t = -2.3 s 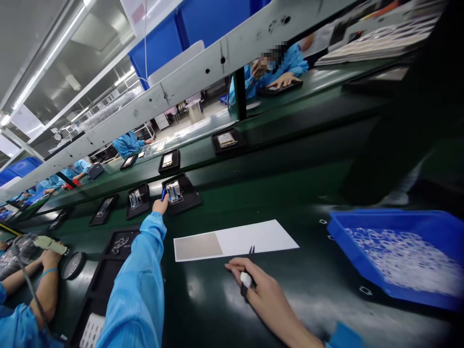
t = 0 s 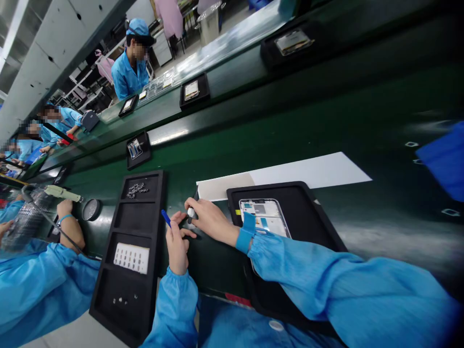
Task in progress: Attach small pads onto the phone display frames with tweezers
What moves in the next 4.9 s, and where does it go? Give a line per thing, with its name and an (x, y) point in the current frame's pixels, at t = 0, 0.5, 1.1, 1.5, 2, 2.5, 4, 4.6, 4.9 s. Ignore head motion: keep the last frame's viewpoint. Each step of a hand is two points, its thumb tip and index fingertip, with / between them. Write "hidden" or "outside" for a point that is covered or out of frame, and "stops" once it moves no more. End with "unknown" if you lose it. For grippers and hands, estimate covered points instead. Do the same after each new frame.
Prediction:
blue pen-like tool with cream tip: (167, 220) (172, 220) (167, 227) (199, 235) (210, 237) (236, 276) (234, 221) (243, 207) (251, 204)
black tweezers with white wrap: (191, 214) (192, 215) (260, 207) (293, 227) (299, 237) (305, 236) (293, 204) (292, 211) (291, 211)
left hand: (174, 217)/(182, 213) (177, 217)/(183, 215) (172, 218)/(181, 215) (190, 224)/(215, 218) (207, 223)/(225, 219) (251, 258)/(250, 233) (250, 204)/(244, 196) (261, 197)/(263, 184) (267, 197)/(275, 181)
right hand: (196, 216)/(187, 210) (195, 218)/(187, 213) (236, 217)/(240, 202) (263, 237)/(265, 219) (266, 240)/(270, 223) (271, 232)/(274, 224) (296, 211)/(282, 203) (287, 217)/(276, 206) (282, 218)/(276, 205)

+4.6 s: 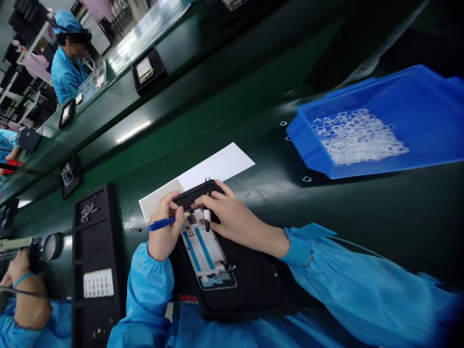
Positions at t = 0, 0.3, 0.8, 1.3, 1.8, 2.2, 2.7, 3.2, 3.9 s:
blue pen-like tool with cream tip: (167, 221) (173, 217) (177, 213) (182, 217) (168, 210) (143, 228) (139, 221) (188, 272) (198, 275)
black tweezers with white wrap: (207, 210) (208, 209) (208, 210) (208, 209) (208, 209) (207, 220) (198, 223) (218, 209) (217, 209)
left hand: (180, 207)/(179, 194) (185, 205)/(188, 188) (187, 204)/(193, 186) (190, 205)/(196, 187) (184, 201)/(187, 187) (152, 210)/(152, 197) (159, 211)/(159, 205) (175, 233)/(179, 229) (181, 237)/(188, 231)
right hand: (207, 215)/(195, 210) (205, 216)/(195, 208) (209, 214)/(196, 208) (206, 214)/(197, 209) (205, 215)/(197, 209) (211, 214)/(191, 213) (196, 213)/(183, 215) (197, 210)/(197, 208) (196, 209)/(206, 212)

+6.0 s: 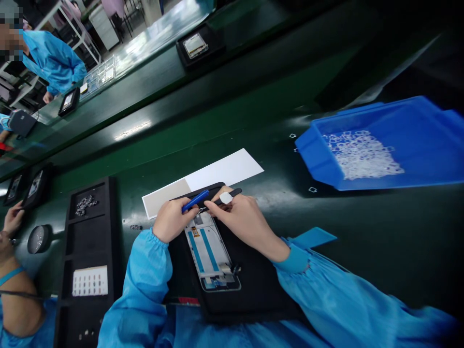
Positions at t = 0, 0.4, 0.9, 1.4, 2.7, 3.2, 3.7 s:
black foam tray: (228, 256) (228, 256) (228, 256) (228, 256) (228, 256) (210, 225) (173, 182)
phone display frame with blue strips: (210, 250) (210, 250) (210, 250) (210, 250) (210, 250) (202, 243) (157, 181)
blue pen-like tool with cream tip: (194, 201) (202, 202) (200, 202) (197, 200) (199, 197) (168, 199) (137, 201)
black tweezers with white wrap: (225, 198) (226, 200) (223, 204) (226, 205) (250, 194) (286, 196) (334, 199)
left hand: (195, 208)/(194, 210) (195, 209)/(193, 207) (196, 208)/(193, 208) (195, 208)/(194, 209) (196, 210)/(196, 208) (204, 285)/(184, 254) (148, 201)/(142, 192)
right hand: (207, 200)/(215, 208) (209, 201)/(221, 208) (205, 203)/(213, 211) (208, 206)/(214, 213) (226, 190)/(221, 190) unknown

